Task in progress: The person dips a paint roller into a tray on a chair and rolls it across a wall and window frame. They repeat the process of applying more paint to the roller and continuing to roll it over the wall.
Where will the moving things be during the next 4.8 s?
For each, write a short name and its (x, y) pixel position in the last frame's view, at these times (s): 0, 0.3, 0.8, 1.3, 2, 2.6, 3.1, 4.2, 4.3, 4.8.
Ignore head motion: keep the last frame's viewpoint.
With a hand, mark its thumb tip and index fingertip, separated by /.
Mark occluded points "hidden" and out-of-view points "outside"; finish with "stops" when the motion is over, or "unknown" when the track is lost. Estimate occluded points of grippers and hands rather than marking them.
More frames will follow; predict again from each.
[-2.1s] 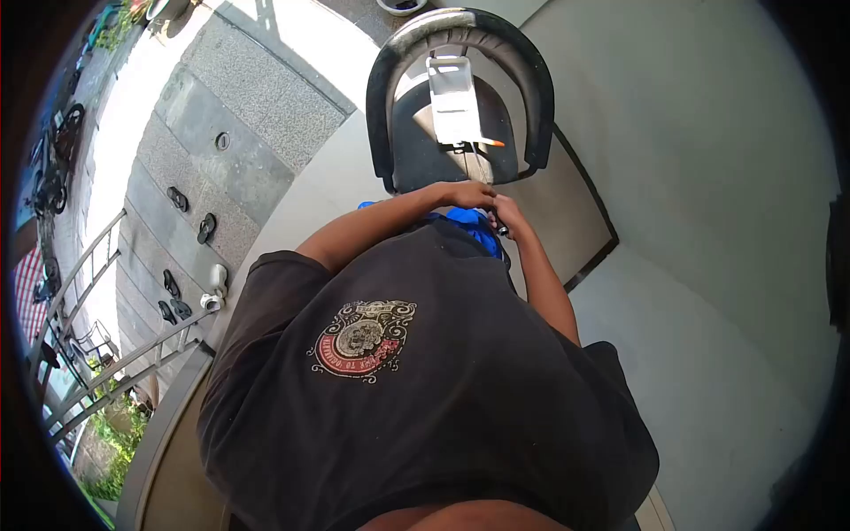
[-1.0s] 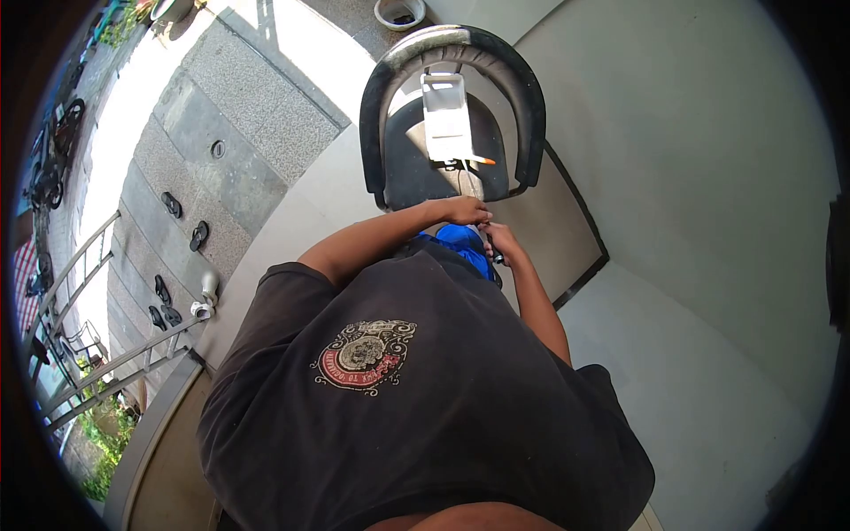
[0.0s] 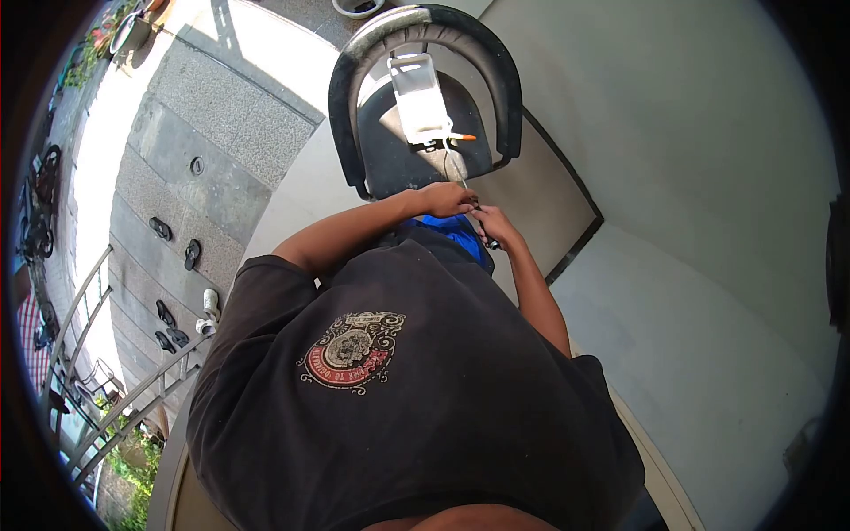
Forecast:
long-handled paint roller: (457, 167) (454, 171) (451, 156) (453, 164) (446, 161) (450, 146) (445, 161) (454, 160) stops
left hand: (470, 210)/(474, 199) (467, 213)/(471, 200) (458, 186)/(461, 162) (469, 202)/(473, 185) (466, 193)/(465, 185) (463, 163)/(470, 169) (465, 180)/(467, 190) (384, 68)/(393, 58) (375, 78)/(386, 70) (329, 82)/(341, 71)
right hand: (472, 210)/(469, 218) (467, 214)/(466, 224) (454, 184)/(454, 193) (467, 204)/(465, 212) (456, 196)/(453, 206) (475, 191)/(455, 186) (461, 209)/(467, 199) (468, 200)/(464, 190) stops

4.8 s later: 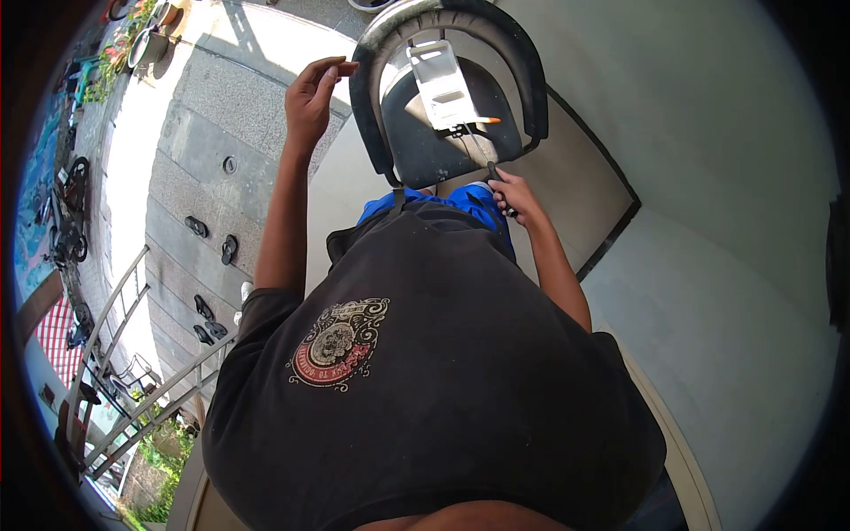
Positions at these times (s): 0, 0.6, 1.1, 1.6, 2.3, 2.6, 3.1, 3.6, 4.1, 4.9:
long-handled paint roller: (474, 141) (486, 130) (589, 183) (642, 295) (666, 349) (684, 354) (686, 383) (686, 395) (673, 366) (667, 358)
left hand: (335, 70)/(346, 59) (405, 98)/(407, 94) (597, 203)/(591, 209) (631, 333)/(620, 335) (654, 359)/(648, 360) (675, 348)/(671, 350) (672, 365)/(669, 366) (667, 385)/(664, 387) (658, 359)/(654, 356) (661, 356)/(655, 354)
right hand: (492, 184)/(491, 173) (505, 183)/(515, 169) (578, 275)/(592, 270) (583, 342)/(582, 338) (627, 340)/(612, 336) (660, 328)/(648, 321) (666, 352)/(661, 345) (660, 372)/(656, 367) (649, 344)/(642, 339) (652, 340)/(647, 335)

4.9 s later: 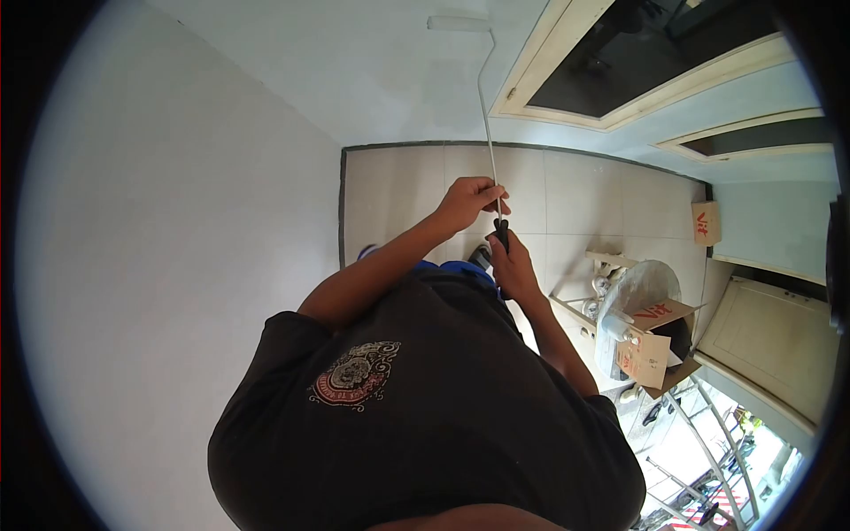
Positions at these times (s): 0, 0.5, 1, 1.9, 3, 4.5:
long-handled paint roller: (490, 143) (455, 138) (480, 116) (453, 56) (444, 88) (473, 130)
left hand: (500, 185)/(505, 197) (468, 161)/(470, 164) (487, 144)/(499, 136) (458, 90)/(469, 79) (443, 118)/(452, 112) (480, 153)/(486, 150)
right hand: (493, 237)/(491, 242) (454, 241)/(453, 223) (490, 231)/(494, 201) (451, 163)/(458, 143) (432, 171)/(436, 156) (470, 204)/(476, 189)

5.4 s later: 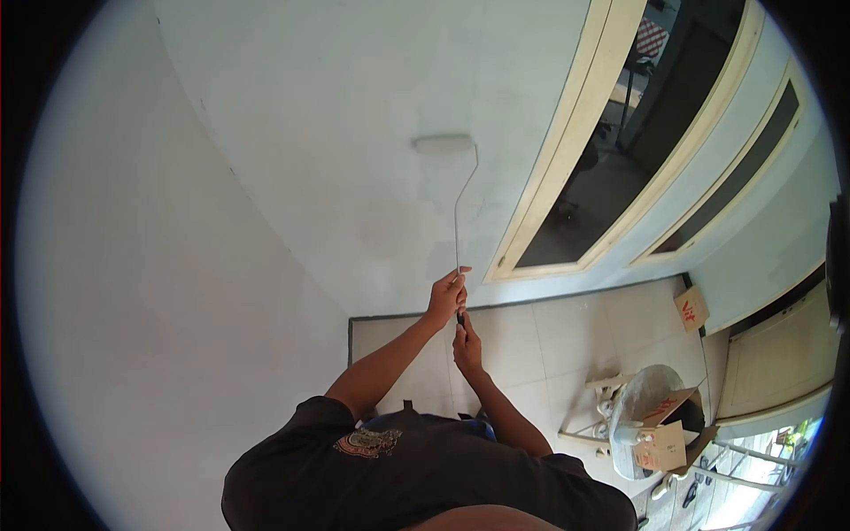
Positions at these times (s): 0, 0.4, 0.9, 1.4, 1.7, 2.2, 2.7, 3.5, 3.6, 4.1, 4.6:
long-handled paint roller: (457, 244) (454, 135) (458, 94) (449, 240) (457, 251) (441, 201) (453, 248) (399, 241) (395, 239) (402, 214) (414, 147)
left hand: (463, 275)/(472, 272) (458, 172)/(471, 169) (464, 128)/(480, 126) (454, 275)/(464, 270) (463, 285)/(472, 283) (449, 239)/(460, 236) (458, 280)/(467, 278) (402, 268)/(417, 264) (399, 265)/(413, 260) (405, 240)/(419, 239) (418, 173)/(435, 174)
right hand: (458, 326)/(463, 311) (453, 242)/(457, 224) (464, 208)/(470, 187) (452, 327)/(450, 317) (456, 343)/(452, 345) (445, 301)/(448, 304) (450, 335)/(453, 338) (409, 328)/(407, 343) (407, 325)/(404, 340) (404, 300)/(403, 320) (412, 250)/(410, 274)

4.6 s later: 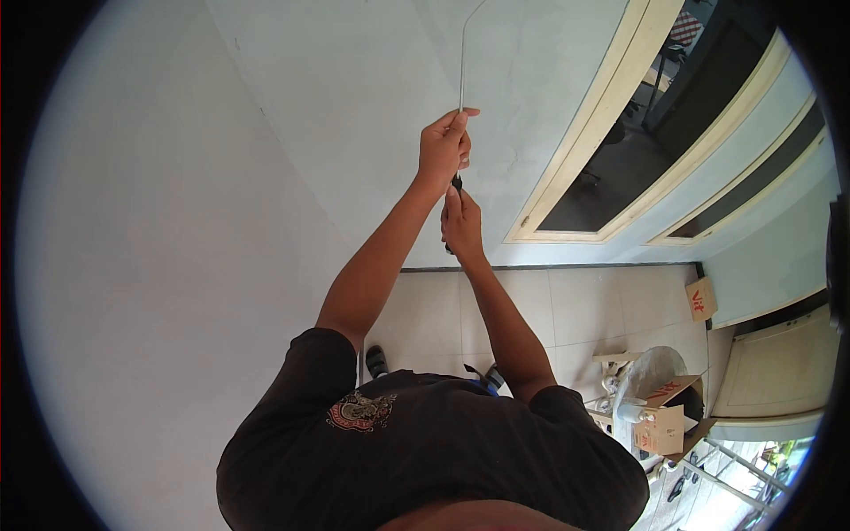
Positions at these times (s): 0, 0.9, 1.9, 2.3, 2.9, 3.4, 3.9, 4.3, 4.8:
long-handled paint roller: (461, 90) (466, 135) (445, 234) (455, 112) (450, 270) (472, 254) (459, 246) stops
left hand: (465, 114)/(481, 118) (468, 164)/(480, 170) (448, 248)/(452, 250) (460, 139)/(470, 143) (452, 284)/(458, 290) (471, 264)/(479, 277) (459, 252)/(467, 263) stops
right hand: (450, 191)/(445, 216) (457, 222)/(452, 240) (438, 304)/(435, 317) (447, 202)/(445, 220) (446, 332)/(442, 346) (476, 333)/(471, 346) (464, 322)/(460, 340) (466, 319)/(461, 340) (460, 323)/(458, 342)

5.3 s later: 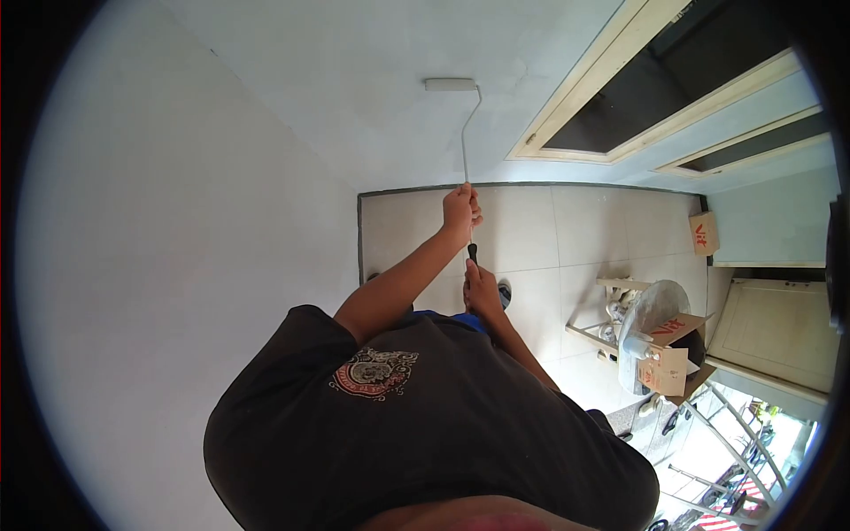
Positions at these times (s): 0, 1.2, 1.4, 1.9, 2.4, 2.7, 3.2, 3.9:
long-handled paint roller: (467, 179) (467, 165) (465, 170) (467, 104) (463, 157) (461, 177) (428, 80) (432, 199)
left hand: (467, 182)/(473, 195) (468, 170)/(474, 188) (467, 176)/(473, 194) (471, 120)/(477, 142) (464, 163)/(469, 183) (462, 183)/(466, 201) (432, 87)/(445, 111) (437, 204)/(441, 219)
right hand: (469, 260)/(468, 281) (470, 259)/(466, 283) (465, 256)/(464, 277) (472, 207)/(472, 225) (466, 238)/(469, 253) (460, 253)/(463, 264) (460, 175)/(467, 190) (438, 263)/(435, 283)

